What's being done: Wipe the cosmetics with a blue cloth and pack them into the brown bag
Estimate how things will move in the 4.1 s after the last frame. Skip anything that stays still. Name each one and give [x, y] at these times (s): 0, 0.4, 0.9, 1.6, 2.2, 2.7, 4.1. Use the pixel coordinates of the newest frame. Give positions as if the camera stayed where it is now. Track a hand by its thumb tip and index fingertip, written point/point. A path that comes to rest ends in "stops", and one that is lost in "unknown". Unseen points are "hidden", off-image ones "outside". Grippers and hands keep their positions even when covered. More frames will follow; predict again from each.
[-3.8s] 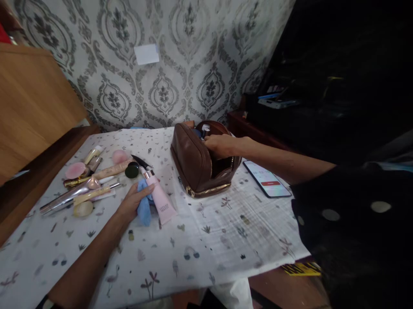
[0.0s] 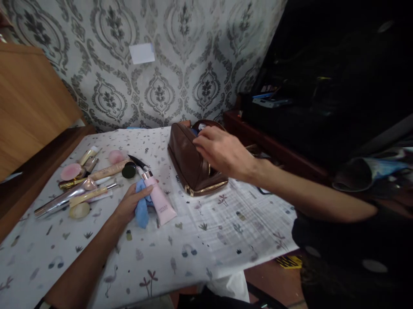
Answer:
blue cloth: [141, 206] [141, 209] [142, 209] [171, 180] [196, 136] [195, 137] [186, 123]
pink cosmetic tube: [159, 201] [159, 201] [159, 200] [208, 141] [225, 128] [216, 134] [212, 108]
left hand: [155, 187]/[156, 183] [153, 186]/[154, 183] [154, 187]/[155, 179] [175, 147]/[175, 153] [218, 120]/[212, 117] [213, 125]/[213, 123] [198, 98]/[187, 105]
right hand: [199, 146]/[197, 147] [170, 207]/[167, 200] [166, 231]/[154, 194] [235, 133]/[229, 136] [229, 113]/[224, 117] [219, 124]/[216, 127] [221, 126]/[221, 119]

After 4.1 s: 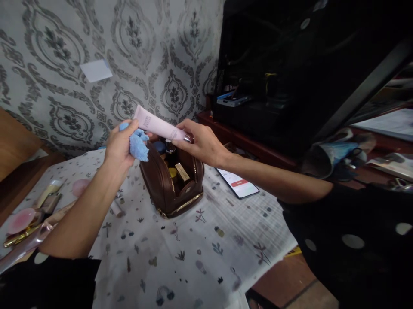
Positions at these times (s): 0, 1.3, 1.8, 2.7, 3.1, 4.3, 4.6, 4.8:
blue cloth: [137, 144] [158, 158] [159, 159] [157, 157] [136, 179] [110, 224] stops
pink cosmetic tube: [159, 125] [174, 150] [174, 152] [172, 151] stops
left hand: [141, 117]/[135, 125] [169, 142]/[167, 146] [170, 145]/[168, 148] [166, 142]/[166, 142] [144, 157]/[145, 158] [113, 205]/[117, 206] [118, 210]/[121, 209] [117, 210]/[120, 209]
right hand: [174, 141]/[175, 133] [186, 176]/[189, 178] [187, 175]/[184, 174] [185, 173]/[179, 172] [173, 204]/[187, 208] [101, 261]/[96, 259] [98, 297]/[96, 291] [107, 302]/[108, 295]

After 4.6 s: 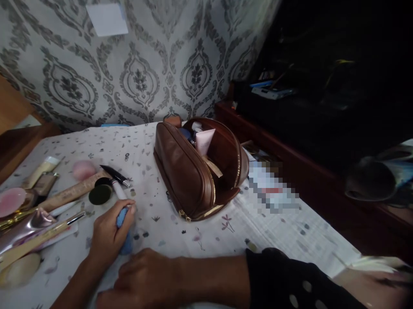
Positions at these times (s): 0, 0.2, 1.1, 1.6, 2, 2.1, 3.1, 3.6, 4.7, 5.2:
blue cloth: [124, 228] [123, 227] [123, 225] hidden hidden hidden [23, 201] [103, 254] [71, 274] [81, 268]
foundation bottle with black cap: [44, 184] [44, 184] [44, 184] hidden hidden hidden [48, 184] [113, 242] [110, 244] [118, 232]
left hand: [132, 208]/[134, 206] [132, 209]/[134, 207] [128, 206]/[133, 207] [47, 183]/[51, 180] [45, 181]/[39, 185] [46, 182]/[39, 185] [45, 195]/[42, 187] [113, 248]/[111, 244] [90, 224]/[100, 218] [91, 227]/[99, 224]
right hand: outside/[103, 303] outside/[117, 306] [107, 282]/[104, 287] [107, 272]/[104, 282] [113, 274]/[103, 282] [113, 275]/[103, 282] [112, 276]/[104, 283] [123, 244]/[115, 233] [123, 250]/[121, 234] [121, 242]/[123, 224]

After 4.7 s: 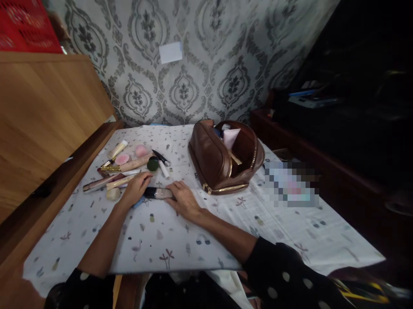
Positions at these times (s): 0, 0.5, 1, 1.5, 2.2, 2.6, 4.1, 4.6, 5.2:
blue cloth: [139, 201] [147, 195] [161, 193] [161, 197] [159, 197] [158, 197] [160, 199] [162, 197] [171, 190]
foundation bottle with black cap: [158, 193] [166, 186] [168, 184] [169, 188] [169, 189] [169, 189] [170, 189] [170, 187] [176, 179]
left hand: [150, 177]/[153, 178] [155, 175]/[156, 178] [163, 169]/[165, 177] [163, 172]/[164, 181] [160, 174]/[162, 181] [160, 175]/[162, 181] [165, 171]/[167, 180] [161, 169]/[166, 171] [169, 186]/[164, 166]
right hand: [165, 199]/[165, 190] [166, 192]/[167, 184] [165, 191]/[167, 181] [167, 194]/[168, 186] [167, 194]/[167, 188] [167, 194]/[167, 188] [166, 193]/[168, 184] [167, 191]/[168, 182] [172, 182]/[172, 178]

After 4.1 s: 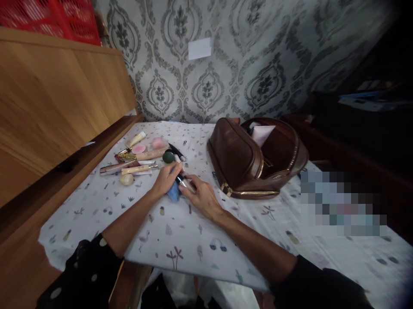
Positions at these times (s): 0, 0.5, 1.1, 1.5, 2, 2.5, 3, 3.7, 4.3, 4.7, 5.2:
blue cloth: [173, 191] [176, 190] [185, 184] [186, 176] [184, 178] [184, 179] [188, 188] [183, 194] [185, 183] [182, 177] [183, 178]
foundation bottle with black cap: [185, 182] [186, 180] [193, 172] [194, 170] [192, 171] [193, 172] [199, 171] [201, 172] [195, 176] stops
left hand: [182, 163]/[182, 173] [178, 159]/[183, 163] [184, 180]/[182, 157] [186, 169]/[185, 162] [185, 168]/[182, 164] [186, 169]/[183, 162] [194, 177]/[195, 174] [195, 188]/[194, 185] [191, 173]/[189, 169] [186, 166]/[185, 160] [187, 168]/[186, 163]
right hand: [180, 186]/[182, 179] [182, 184]/[183, 176] [189, 175]/[188, 172] [191, 174]/[189, 175] [190, 175]/[190, 180] [190, 175]/[190, 179] [196, 170]/[201, 179] [200, 169]/[201, 176] [194, 172]/[193, 173] [194, 173]/[191, 170] [196, 172]/[193, 166]

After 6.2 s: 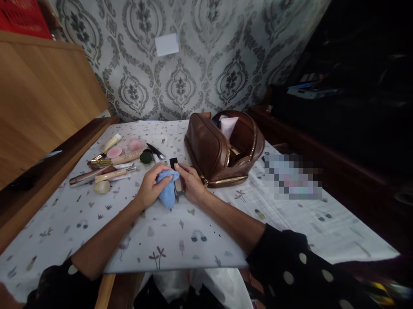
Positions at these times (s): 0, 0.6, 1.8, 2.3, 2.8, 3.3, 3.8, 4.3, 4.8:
blue cloth: [168, 189] [164, 183] [162, 180] [166, 196] [166, 193] [171, 190] [165, 190] [165, 189] [167, 194]
foundation bottle with black cap: [176, 174] [175, 178] [178, 179] [180, 176] [180, 175] [180, 170] [180, 166] [178, 171] [177, 171]
left hand: [172, 176]/[173, 173] [167, 170]/[167, 167] [166, 170]/[164, 167] [175, 193]/[175, 188] [175, 187]/[173, 184] [179, 194]/[176, 176] [176, 182]/[177, 166] [171, 179]/[171, 167] [176, 184]/[173, 185]
right hand: [173, 164]/[173, 168] [173, 166]/[172, 167] [176, 163]/[175, 166] [179, 161]/[179, 165] [182, 159]/[181, 162] [181, 160]/[182, 161] [182, 158]/[186, 159] [176, 162]/[179, 161] [180, 160]/[178, 164]

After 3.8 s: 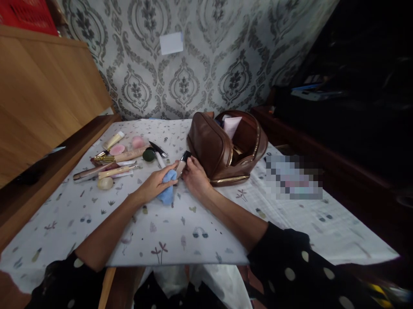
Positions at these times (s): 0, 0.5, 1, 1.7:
blue cloth: [168, 187] [167, 186] [169, 191] [161, 182]
foundation bottle with black cap: [183, 164] [180, 169] [180, 169] [173, 169]
left hand: [178, 180]/[180, 164] [174, 176]/[173, 164] [178, 182]/[176, 182] [167, 166]/[168, 156]
right hand: [185, 157]/[188, 157] [179, 160]/[182, 159] [184, 158]/[181, 162] [166, 178]/[166, 160]

